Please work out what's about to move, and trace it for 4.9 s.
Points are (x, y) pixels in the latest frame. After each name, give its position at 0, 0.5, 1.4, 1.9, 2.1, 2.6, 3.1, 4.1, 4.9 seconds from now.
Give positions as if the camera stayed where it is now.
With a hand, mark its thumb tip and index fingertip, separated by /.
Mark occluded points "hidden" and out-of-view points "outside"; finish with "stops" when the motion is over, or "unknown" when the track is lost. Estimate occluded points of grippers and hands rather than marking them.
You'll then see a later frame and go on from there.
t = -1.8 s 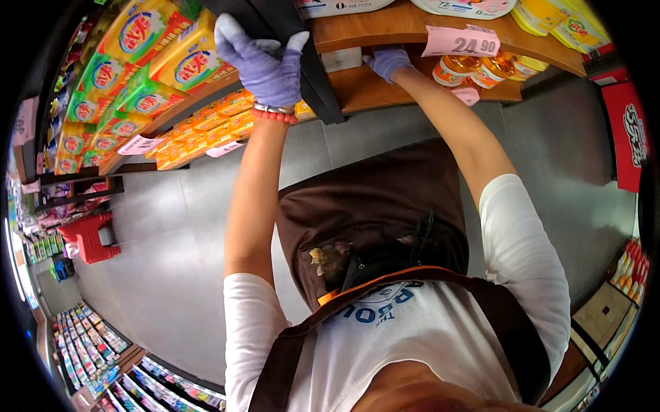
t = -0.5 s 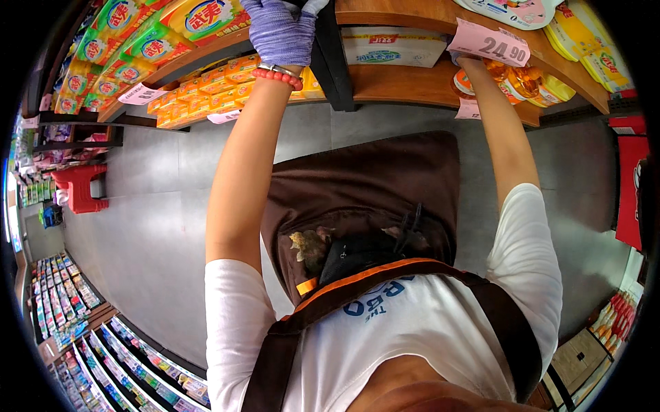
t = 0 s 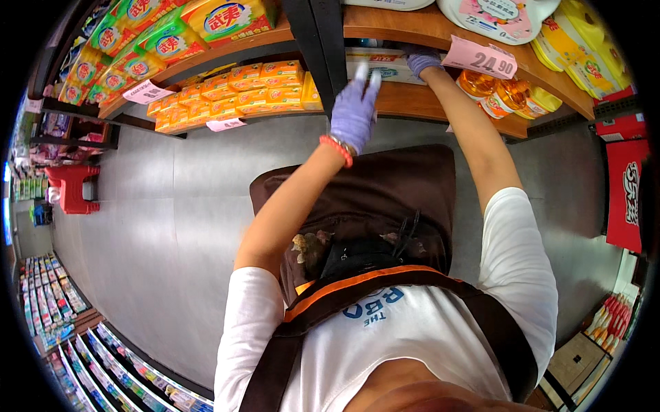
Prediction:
white printed cardboard carton: (386, 68) (388, 82) (383, 81) (393, 83) (390, 82) (383, 80) stops
round blue lid: hidden (366, 51) (361, 54) (396, 52) (392, 67) (360, 123) (339, 136) (331, 142) (358, 150)
round white plastic tub: hidden hidden hidden (388, 58) (390, 89) (356, 127) (342, 140) (337, 142) (356, 153)
crumpled clear plastic bag: hidden hidden hidden hidden hidden (378, 51) (378, 51) hidden (398, 64)
left hand: (371, 108)/(377, 73) (349, 120)/(350, 90) (350, 90)/(360, 64) (370, 96)/(362, 60) (374, 87)/(359, 75) (350, 132)/(341, 122) (332, 147)/(325, 136) (334, 150)/(322, 123) (347, 164)/(341, 148)
right hand: (404, 50)/(407, 39) (419, 70)/(411, 61) (379, 31)/(387, 23) (418, 41)/(410, 41) (417, 65)/(412, 67) (401, 45)/(413, 43) (420, 34)/(424, 32) (329, 21)/(328, 11) (422, 59)/(416, 61)

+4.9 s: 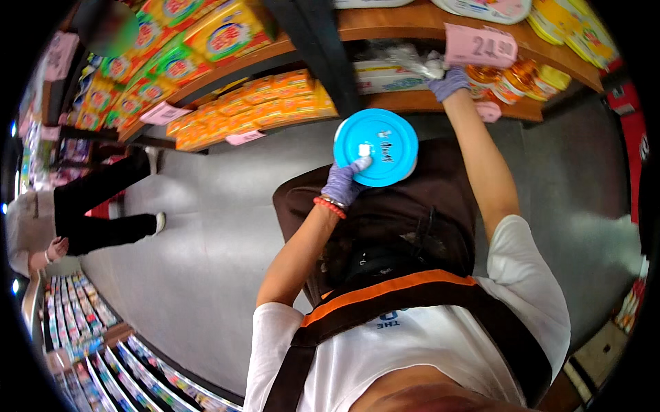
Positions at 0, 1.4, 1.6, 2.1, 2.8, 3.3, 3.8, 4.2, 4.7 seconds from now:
round blue lid: (376, 147) (384, 152) (390, 148) (399, 145) (260, 144) (224, 183) (221, 175) (221, 176) (221, 171)
round white plastic tub: (376, 151) (377, 148) (383, 144) (393, 140) (258, 148) (230, 183) (227, 174) (227, 175) (227, 170)
clear plastic box of security tags: hidden hidden hidden (225, 85) (225, 85) (232, 79) (227, 84) (235, 80) (238, 73)
crumpled clear plastic bag: (410, 60) (389, 49) stops
left hand: (368, 162)/(362, 147) (376, 162)/(360, 138) (381, 157)/(361, 128) (390, 148)/(378, 130) (253, 159)/(256, 147) (220, 197)/(224, 191) (215, 189)/(222, 183) (216, 189)/(222, 184) (216, 184)/(223, 178)
right hand: (436, 53)/(430, 56) (401, 34)/(412, 24) (417, 36)/(427, 27) (432, 35)/(441, 28) (298, 81)/(300, 78) (244, 62)/(244, 51) (267, 52)/(267, 42) (274, 48)/(274, 39) (276, 40)/(273, 37)

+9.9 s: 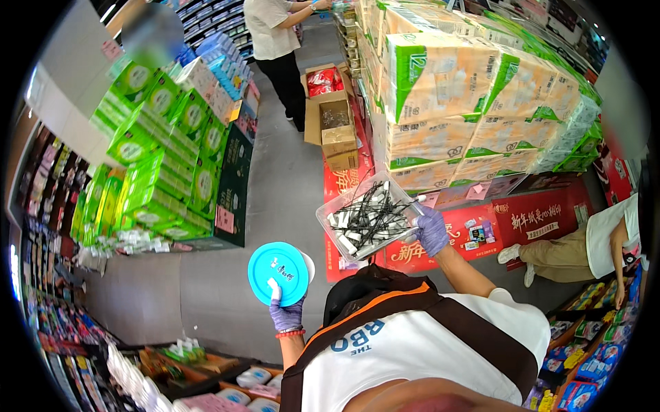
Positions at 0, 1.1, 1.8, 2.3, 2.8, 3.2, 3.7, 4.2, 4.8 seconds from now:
round blue lid: (278, 274) (273, 120) (265, 124) (251, 94) (270, 69) (287, 58) (306, 49) (309, 46) (313, 33)
round white plastic tub: (288, 272) (275, 124) (269, 127) (254, 97) (272, 71) (289, 59) (306, 50) (309, 48) (313, 34)
clear plastic box of security tags: (371, 216) (322, 131) (332, 138) (344, 33) (354, 14) (337, 31) (346, 32) (344, 31) (349, 18)
left hand: (274, 286)/(277, 274) (261, 123)/(272, 124) (254, 126)/(266, 129) (241, 96)/(251, 99) (261, 68)/(269, 73) (278, 56)/(285, 62) (297, 46)/(305, 52) (300, 44)/(308, 50) (304, 31)/(313, 35)
right hand: (416, 219)/(408, 202) (333, 149)/(348, 144) (340, 153)/(357, 145) (350, 33)/(363, 30) (361, 11)/(373, 8) (345, 26)/(355, 27) (345, 29)/(357, 30) (344, 28)/(356, 29) (345, 16)/(358, 17)

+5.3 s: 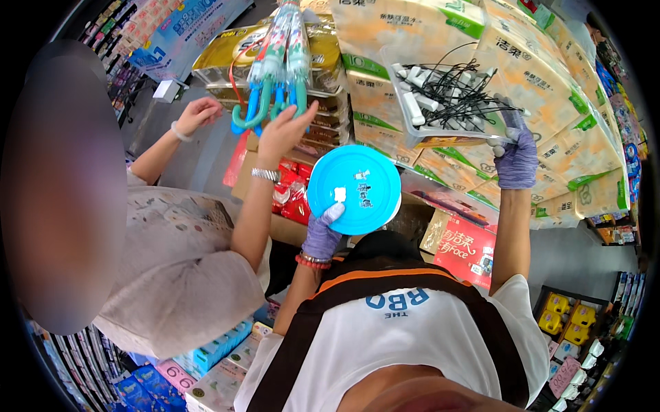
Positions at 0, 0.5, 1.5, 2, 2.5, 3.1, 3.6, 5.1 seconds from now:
round blue lid: (354, 190) (341, 206) (204, 188) (185, 211) (184, 201) (184, 139) (200, 74) (196, 53)
round white plastic tub: (358, 196) (345, 205) (228, 198) (204, 215) (202, 207) (206, 141) (220, 86) (203, 62)
clear plastic box of security tags: (450, 97) (435, 122) (335, 52) (324, 55) (336, 74) (280, 22) (261, 30) (236, 28)
left hand: (341, 207)/(337, 185) (327, 223)/(324, 200) (198, 206)/(205, 195) (179, 224)/(187, 215) (178, 212)/(188, 203) (177, 151)/(190, 141) (190, 82)/(201, 74) (186, 59)/(190, 46)
right hand: (513, 130)/(505, 102) (493, 144)/(483, 121) (318, 6)/(318, 5) (298, 21)/(298, 17) (336, 70)/(342, 51) outside (270, 12)/(271, 11) (202, 54)/(197, 44)

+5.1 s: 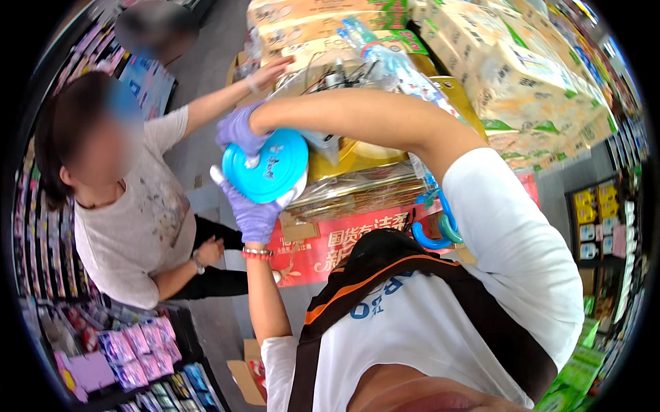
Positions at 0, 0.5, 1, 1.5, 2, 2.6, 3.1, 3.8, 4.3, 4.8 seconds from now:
round blue lid: (266, 165) (252, 91) (446, 88) (456, 95) (439, 88) stops
round white plastic tub: (272, 175) (266, 166) (271, 165) (286, 160) (279, 165) stops
white security tag with black cord: hidden hidden hidden hidden hidden hidden hidden (373, 100) (427, 123) (459, 114)
left hand: (276, 185)/(239, 154) (291, 194)/(231, 166) (294, 196)/(232, 166) (315, 168)/(290, 124) (422, 210)/(415, 190) (347, 161)/(340, 140) (294, 125)/(290, 108) (275, 155)/(277, 141) (264, 171)/(274, 155) (255, 166)/(262, 151)
right hand: (256, 161)/(227, 147) (260, 71)/(250, 35) (453, 106)/(441, 82) (463, 115)/(447, 91) (478, 127)/(469, 105) (424, 98)/(413, 82) (331, 110)/(321, 101) (387, 92)/(367, 87) (435, 111)/(417, 111) (460, 109)/(441, 98)

